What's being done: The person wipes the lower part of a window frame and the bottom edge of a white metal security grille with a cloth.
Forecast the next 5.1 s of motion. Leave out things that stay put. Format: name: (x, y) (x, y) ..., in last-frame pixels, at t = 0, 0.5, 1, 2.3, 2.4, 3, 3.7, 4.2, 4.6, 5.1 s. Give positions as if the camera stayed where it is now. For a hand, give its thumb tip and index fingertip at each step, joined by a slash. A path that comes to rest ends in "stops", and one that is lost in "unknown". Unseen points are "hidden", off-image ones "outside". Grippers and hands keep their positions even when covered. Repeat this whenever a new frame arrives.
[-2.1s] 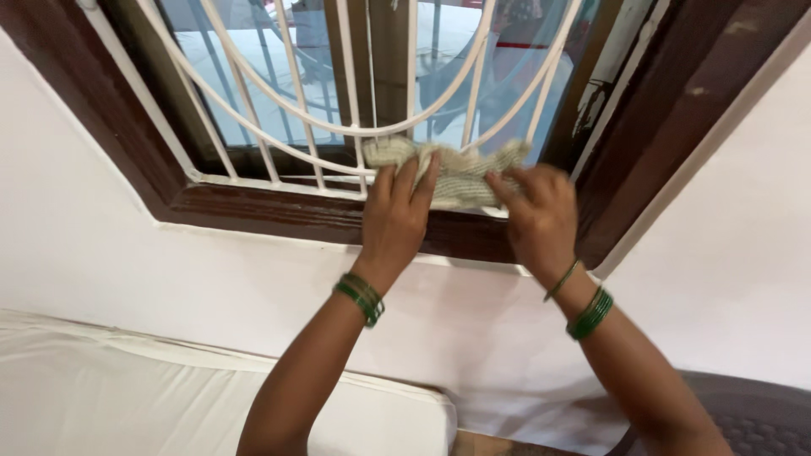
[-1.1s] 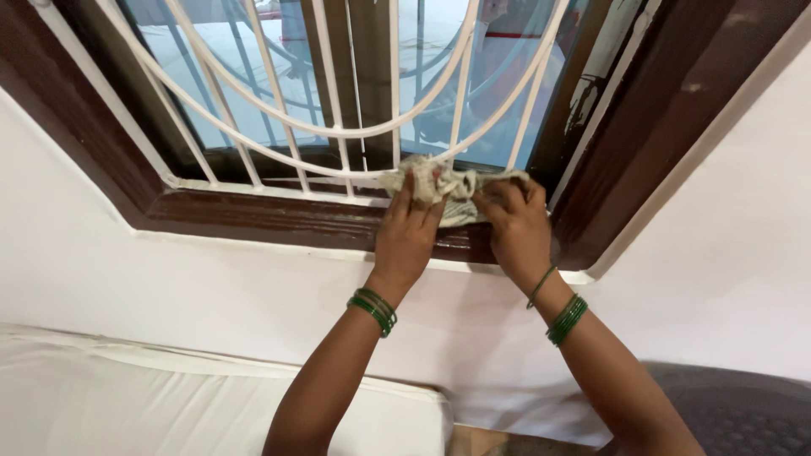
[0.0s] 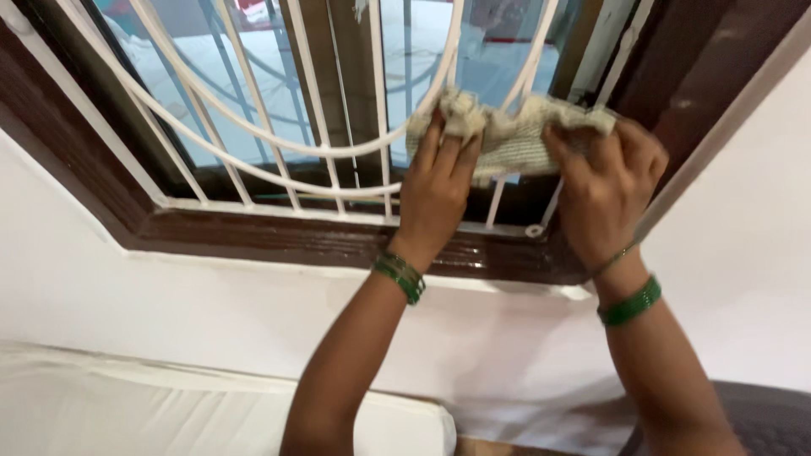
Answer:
striped beige cloth: (504, 137) (468, 229) (495, 270) (426, 267) (398, 259) (209, 246) (253, 248) (400, 260) (464, 265) (458, 268)
left hand: (465, 160)/(476, 131) (439, 252)/(451, 231) (467, 301)/(474, 274) (392, 289)/(397, 260) (366, 284)/(369, 253) (190, 269)/(180, 238) (229, 275)/(217, 242) (370, 285)/(364, 246) (427, 283)/(431, 248) (418, 283)/(426, 255)
right hand: (565, 142)/(547, 132) (519, 255)/(497, 235) (545, 283)/(525, 269) (449, 301)/(441, 274) (419, 300)/(410, 267) (252, 281)/(224, 253) (292, 266)/(271, 249) (452, 285)/(423, 267) (505, 297)/(489, 278) (499, 296)/(482, 281)

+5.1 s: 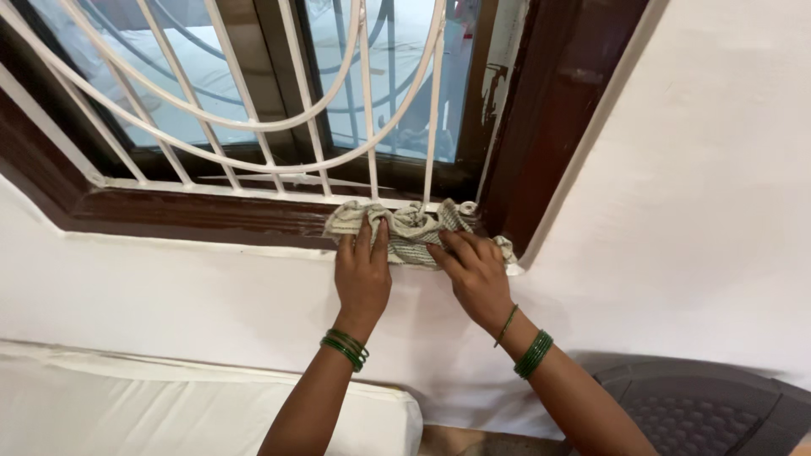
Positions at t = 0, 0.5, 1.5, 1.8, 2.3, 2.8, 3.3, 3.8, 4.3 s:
striped beige cloth: (413, 234) (381, 34) (355, 188) (350, 200) (252, 10) (274, 112) (303, 168) (354, 204) (477, 39)
left hand: (376, 250)/(382, 222) (323, 51)/outside (322, 209)/(336, 179) (323, 227)/(333, 198) (207, 43)/outside (256, 141)/(255, 117) (276, 201)/(274, 169) (319, 221)/(330, 195) (431, 44)/(458, 21)
right hand: (451, 261)/(434, 246) (457, 74)/(426, 52) (396, 215)/(383, 208) (394, 220)/(375, 205) (343, 28)/(305, 7) (320, 136)/(294, 118) (335, 200)/(322, 188) (398, 229)/(386, 218) (594, 51)/(568, 39)

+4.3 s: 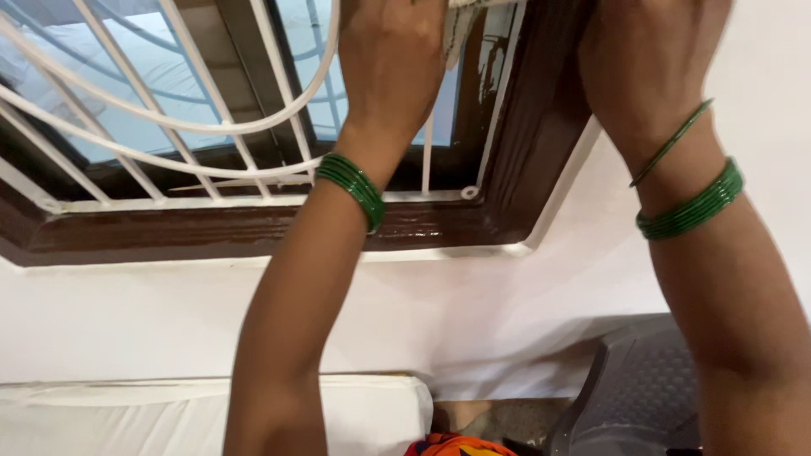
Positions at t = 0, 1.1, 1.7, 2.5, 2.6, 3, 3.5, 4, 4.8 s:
striped beige cloth: (466, 10) (434, 238) (120, 67) (29, 110) (57, 129) (150, 181) (260, 217) (345, 211) (324, 91)
left hand: (414, 20)/outside (398, 262)/(399, 243) (101, 105)/(78, 60) (51, 168)/(27, 135) (68, 183)/(42, 144) (169, 228)/(157, 201) (254, 259)/(249, 231) (317, 242)/(322, 208) (301, 119)/(296, 75)
right hand: (599, 12)/(570, 1) (474, 266)/(462, 254) (241, 107)/(188, 74) (117, 148)/(59, 112) (138, 163)/(79, 129) (202, 204)/(185, 187) (309, 242)/(299, 232) (402, 234)/(383, 212) (389, 128)/(351, 102)

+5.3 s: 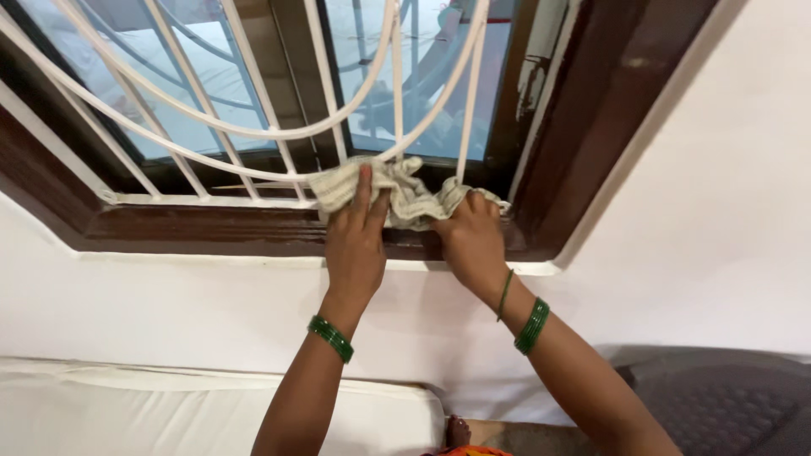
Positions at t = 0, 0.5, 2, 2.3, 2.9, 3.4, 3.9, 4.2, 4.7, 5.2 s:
striped beige cloth: (405, 196) (422, 240) (473, 238) (416, 243) (256, 239) (157, 240) (159, 246) (200, 248) (350, 248) (432, 242)
left hand: (371, 222)/(385, 188) (387, 269)/(400, 237) (439, 254)/(443, 242) (385, 266)/(388, 251) (227, 258)/(219, 233) (142, 262)/(123, 239) (139, 266)/(121, 244) (187, 271)/(162, 250) (352, 274)/(320, 247) (444, 264)/(412, 237)
right hand: (446, 230)/(432, 222) (477, 265)/(462, 260) (518, 271)/(514, 257) (466, 272)/(455, 253) (306, 271)/(290, 255) (196, 272)/(179, 255) (201, 274)/(187, 260) (245, 270)/(235, 259) (415, 268)/(397, 257) (485, 284)/(477, 265)

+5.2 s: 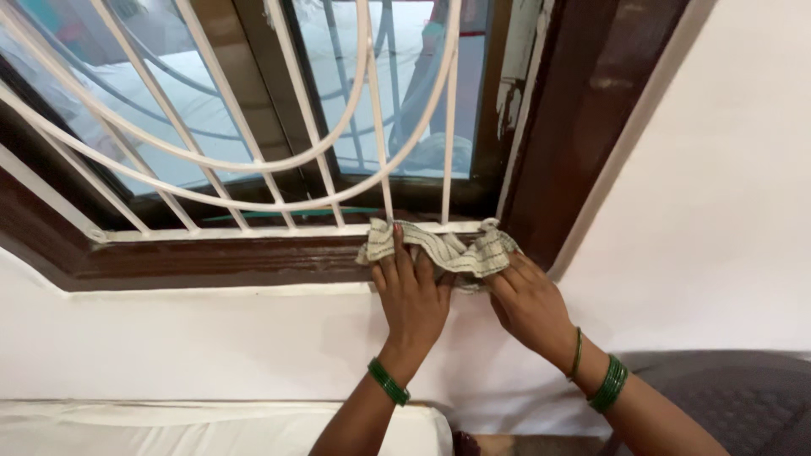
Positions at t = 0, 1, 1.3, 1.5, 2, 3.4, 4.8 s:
striped beige cloth: (441, 251) (198, 257) (163, 263) (157, 251) (233, 261) (529, 90) (373, 69)
left hand: (453, 271)/(420, 246) (204, 270)/(164, 247) (162, 276)/(141, 250) (161, 266)/(140, 242) (233, 277)/(206, 251) (499, 113)/(490, 99) (342, 119)/(347, 88)
right hand: (494, 290)/(486, 271) (251, 284)/(232, 271) (206, 288)/(189, 271) (207, 279)/(193, 264) (281, 282)/(270, 269) (580, 126)/(574, 103) (430, 104)/(421, 76)

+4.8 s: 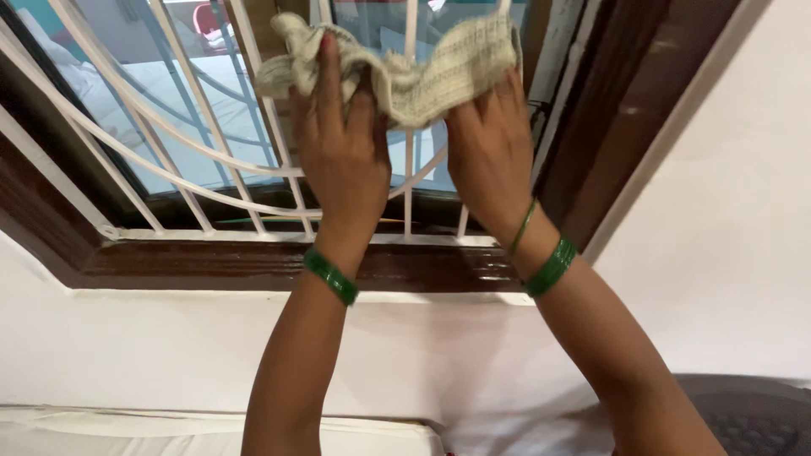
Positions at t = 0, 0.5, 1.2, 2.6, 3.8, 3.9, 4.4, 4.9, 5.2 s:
striped beige cloth: (399, 79) (382, 131) (384, 272) (331, 182) (108, 126) (112, 130) (185, 203) (280, 257) (311, 221)
left hand: (365, 125)/(372, 96) (370, 144)/(352, 145) (373, 296)/(350, 278) (325, 217)/(323, 193) (96, 156)/(89, 108) (112, 166)/(101, 122) (194, 242)/(174, 208) (264, 296)/(270, 265) (297, 259)/(294, 230)
right hand: (452, 114)/(446, 87) (436, 149)/(421, 135) (431, 285)/(413, 269) (373, 221)/(337, 201) (177, 137)/(114, 108) (186, 150)/(121, 123) (224, 223)/(191, 205) (327, 277)/(303, 261) (362, 251)/(338, 230)

